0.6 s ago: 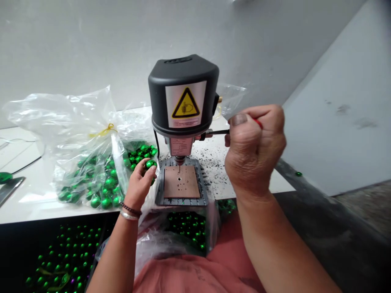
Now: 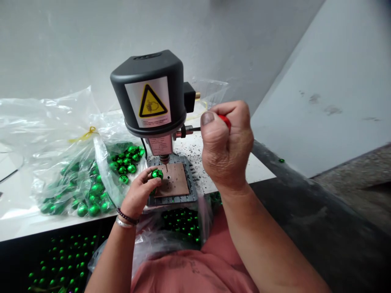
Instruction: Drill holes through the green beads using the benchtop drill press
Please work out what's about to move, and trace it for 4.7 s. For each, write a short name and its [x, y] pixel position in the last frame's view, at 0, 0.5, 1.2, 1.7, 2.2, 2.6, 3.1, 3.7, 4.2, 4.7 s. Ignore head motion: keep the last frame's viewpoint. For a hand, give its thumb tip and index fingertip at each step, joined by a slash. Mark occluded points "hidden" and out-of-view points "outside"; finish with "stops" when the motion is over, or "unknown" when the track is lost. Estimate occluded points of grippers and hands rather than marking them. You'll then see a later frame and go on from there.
drill press feed lever with red knob: [209, 125] [209, 128] [210, 120] [208, 121] [206, 152] [204, 153] [200, 111] [200, 108] [196, 107] [196, 107]
shiny green bead: [158, 174] [159, 175] [167, 175] [169, 175] [169, 176] [168, 175] [166, 177] hidden hidden hidden
shiny green bead: hidden [153, 189] hidden hidden hidden hidden hidden [153, 178] [162, 175] [167, 174]
left hand: [161, 178]/[158, 168] [160, 176]/[160, 168] [169, 178]/[167, 169] [171, 178]/[168, 170] [171, 179]/[169, 174] [171, 180]/[169, 174] [168, 182]/[169, 179] [146, 168]/[153, 169] [166, 178]/[163, 170] [170, 177]/[168, 167]
right hand: [207, 114]/[206, 121] [209, 116]/[207, 124] [207, 100]/[209, 116] [202, 105]/[209, 118] [205, 154]/[203, 156] [204, 162]/[201, 159] [204, 76]/[204, 96] [202, 72]/[199, 92] [194, 65]/[203, 84] [193, 63]/[203, 81]

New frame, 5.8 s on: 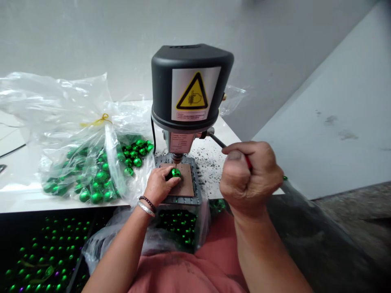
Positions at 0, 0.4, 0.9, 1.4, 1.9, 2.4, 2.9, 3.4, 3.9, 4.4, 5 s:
drill press feed lever with red knob: [230, 151] [224, 156] [236, 130] [228, 108] [231, 109] [230, 112] [233, 113] [239, 115] [243, 119] [232, 152] [226, 159]
shiny green bead: hidden hidden hidden hidden hidden [144, 159] [162, 170] [172, 172] [176, 174] stops
left hand: [179, 178]/[178, 173] [179, 178]/[177, 171] [178, 179]/[177, 174] [141, 157]/[138, 151] [142, 163]/[144, 153] [149, 162]/[145, 154] [163, 169]/[161, 164] [175, 176]/[172, 170] [178, 179]/[175, 173] stops
right hand: [232, 155]/[222, 157] [226, 165]/[222, 159] [246, 118]/[229, 126] [245, 72]/[231, 85] [243, 76]/[234, 86] [245, 77]/[234, 88] [249, 75]/[239, 90] [248, 77]/[243, 92] [255, 96]/[240, 110] [235, 158]/[228, 159] [227, 163]/[219, 160]

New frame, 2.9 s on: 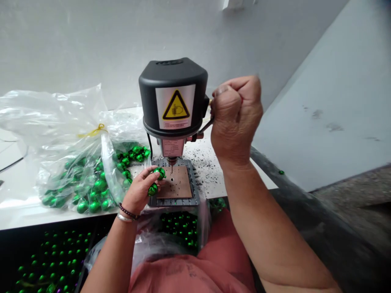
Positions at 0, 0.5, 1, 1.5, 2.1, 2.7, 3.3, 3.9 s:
drill press feed lever with red knob: [216, 119] [220, 120] [223, 124] [219, 153] [215, 159] [216, 116] [218, 117] [222, 120]
shiny green bead: [159, 173] [170, 175] [173, 177] [173, 177] [172, 178] [187, 212] hidden hidden
shiny green bead: [153, 189] hidden hidden hidden hidden [154, 193] [159, 177] [170, 175]
left hand: [160, 173]/[158, 168] [172, 179]/[170, 173] [176, 181]/[173, 176] [176, 181]/[174, 178] [176, 181]/[173, 177] [159, 167]/[166, 175] [155, 172]/[159, 174] [170, 177]/[167, 171]
right hand: [224, 86]/[219, 98] [223, 88]/[221, 100] [229, 105]/[221, 116] [221, 158]/[216, 160] [216, 163]/[209, 161] [225, 86]/[225, 102] [225, 84]/[221, 102] [224, 92]/[226, 107]

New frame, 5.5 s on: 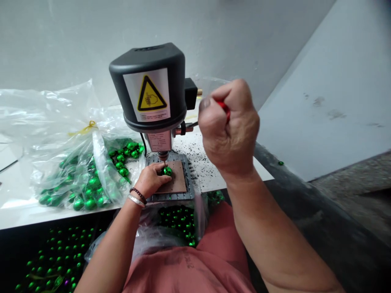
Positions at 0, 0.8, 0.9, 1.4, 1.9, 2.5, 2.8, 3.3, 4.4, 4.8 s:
drill press feed lever with red knob: [206, 119] [202, 150] [202, 151] [202, 119] [201, 103] [200, 104] [201, 109] [202, 111] [205, 132] [203, 146]
shiny green bead: [167, 171] [163, 172] [163, 172] [160, 173] [164, 262] hidden hidden hidden hidden hidden
shiny green bead: hidden hidden hidden hidden hidden [129, 157] [148, 174] [155, 173] [167, 171] [167, 172]
shiny green bead: hidden hidden hidden hidden hidden [131, 170] [140, 187] [146, 186] hidden hidden
left hand: [170, 177]/[169, 166] [170, 177]/[171, 168] [170, 177]/[169, 166] [169, 178]/[169, 167] [137, 160]/[138, 156] [132, 158]/[134, 152] [145, 175]/[147, 171] [151, 172]/[156, 167] [170, 175]/[168, 174] [171, 176]/[168, 175]
right hand: [206, 102]/[207, 113] [197, 154]/[201, 155] [197, 156]/[200, 154] [202, 106]/[205, 117] [200, 68]/[205, 87] [198, 70]/[204, 89] [201, 77]/[206, 93] [202, 82]/[206, 97] [201, 126]/[208, 132] [197, 147]/[204, 148]

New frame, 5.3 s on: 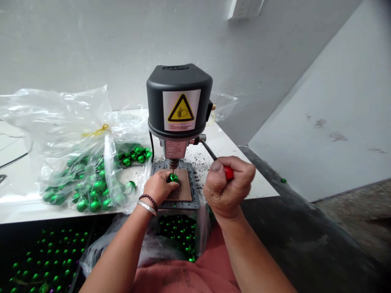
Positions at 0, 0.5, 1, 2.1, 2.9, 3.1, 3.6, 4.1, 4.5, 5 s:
drill press feed lever with red knob: [217, 160] [222, 137] [219, 120] [223, 121] [223, 150] [221, 156] [217, 162] [218, 120] [220, 118] [224, 116]
left hand: [177, 183]/[174, 182] [176, 184]/[173, 181] [176, 196]/[174, 190] [172, 177]/[170, 174] [178, 183]/[176, 176] [177, 182]/[176, 175] [177, 183]/[175, 182] [174, 188]/[173, 180] [141, 158]/[143, 154] [149, 160]/[147, 157]
right hand: [214, 166]/[218, 164] [225, 128]/[224, 134] [223, 88]/[227, 106] [224, 91]/[230, 107] [220, 147]/[224, 152] [216, 158]/[221, 160] [213, 168]/[215, 169] [219, 90]/[223, 106] [221, 88]/[223, 104] [225, 91]/[223, 106]

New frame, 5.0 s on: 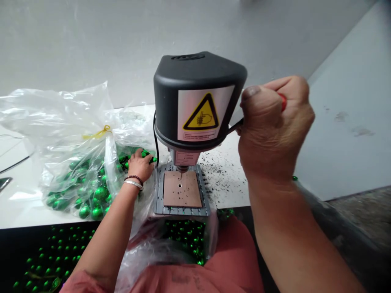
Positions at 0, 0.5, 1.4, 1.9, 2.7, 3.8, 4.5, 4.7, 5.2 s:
drill press feed lever with red knob: [250, 119] [247, 124] [251, 131] [255, 135] [255, 152] [238, 173] [247, 127] stops
shiny green bead: hidden hidden [158, 181] [173, 183] [181, 183] [180, 184] [192, 234] hidden hidden
shiny green bead: hidden hidden [151, 195] hidden hidden hidden hidden [162, 201] [169, 192]
left hand: [154, 162]/[151, 158] [149, 174]/[149, 171] [156, 180]/[160, 179] [178, 188]/[175, 179] [184, 189]/[182, 182] [185, 190]/[181, 186] [193, 227]/[190, 206] [154, 173]/[170, 182] [167, 195]/[170, 181]
right hand: [257, 85]/[249, 105] [257, 88]/[251, 106] [262, 100]/[255, 114] [262, 103]/[261, 117] [252, 139]/[261, 150] [233, 183]/[236, 184] [258, 90]/[258, 111] [257, 88]/[258, 111] [262, 94]/[253, 112]

